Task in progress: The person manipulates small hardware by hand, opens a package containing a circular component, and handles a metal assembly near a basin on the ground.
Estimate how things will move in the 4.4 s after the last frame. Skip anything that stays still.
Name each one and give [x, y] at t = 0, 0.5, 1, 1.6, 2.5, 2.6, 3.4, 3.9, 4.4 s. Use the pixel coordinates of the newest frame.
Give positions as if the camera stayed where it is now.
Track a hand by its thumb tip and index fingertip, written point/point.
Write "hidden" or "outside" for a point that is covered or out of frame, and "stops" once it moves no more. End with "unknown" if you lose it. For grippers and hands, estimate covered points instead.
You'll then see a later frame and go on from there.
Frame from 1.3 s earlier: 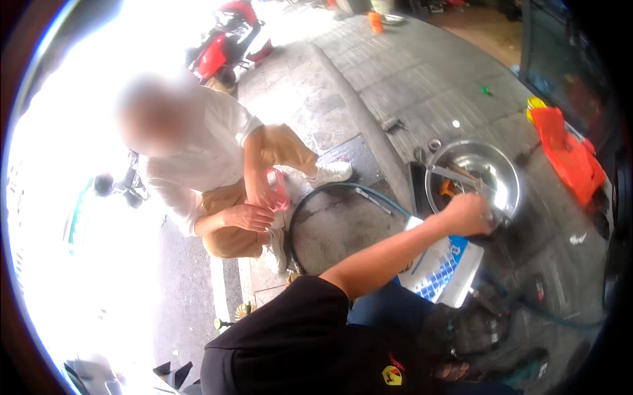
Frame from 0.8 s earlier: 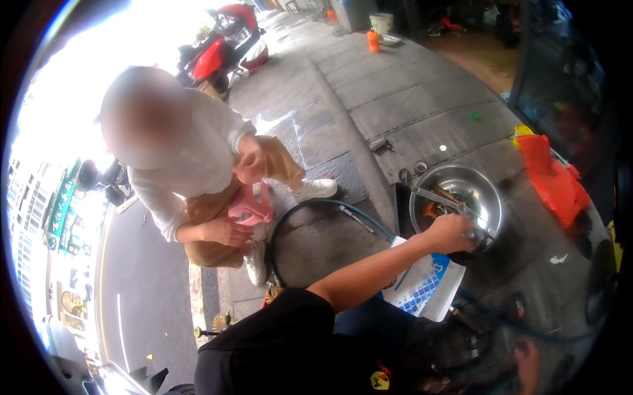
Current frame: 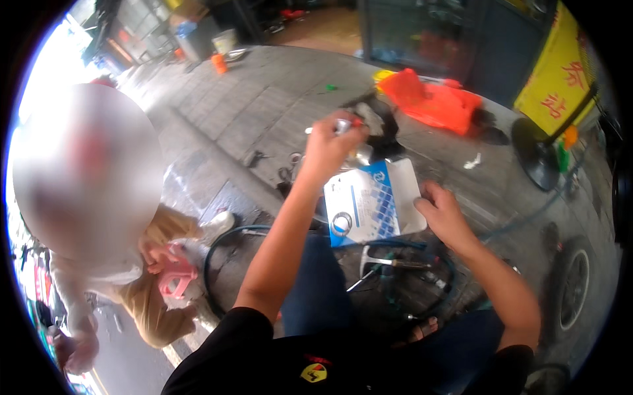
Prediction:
blue and white cardboard package: [374, 202] [413, 194] [407, 198] [392, 211] [412, 188] [413, 187] [414, 198] [402, 230] [427, 285]
black and silver metal assembly: [369, 128] [401, 164] [394, 159] [405, 172] [398, 174] [399, 175] [401, 184] [394, 198] [414, 167]
left hand: [367, 131]/[363, 129] [397, 169]/[393, 168] [389, 163]/[386, 161] [398, 172]/[398, 173] [398, 175]/[391, 176] [398, 176]/[392, 176] [396, 184]/[388, 181] [390, 202]/[385, 202] [413, 166]/[404, 165]
right hand: [420, 201]/[419, 200] [437, 196]/[433, 191] [430, 195]/[425, 188] [415, 200]/[413, 196] [427, 185]/[425, 180] [428, 185]/[426, 180] [421, 192]/[421, 186] [418, 225]/[417, 216] [468, 295]/[467, 296]

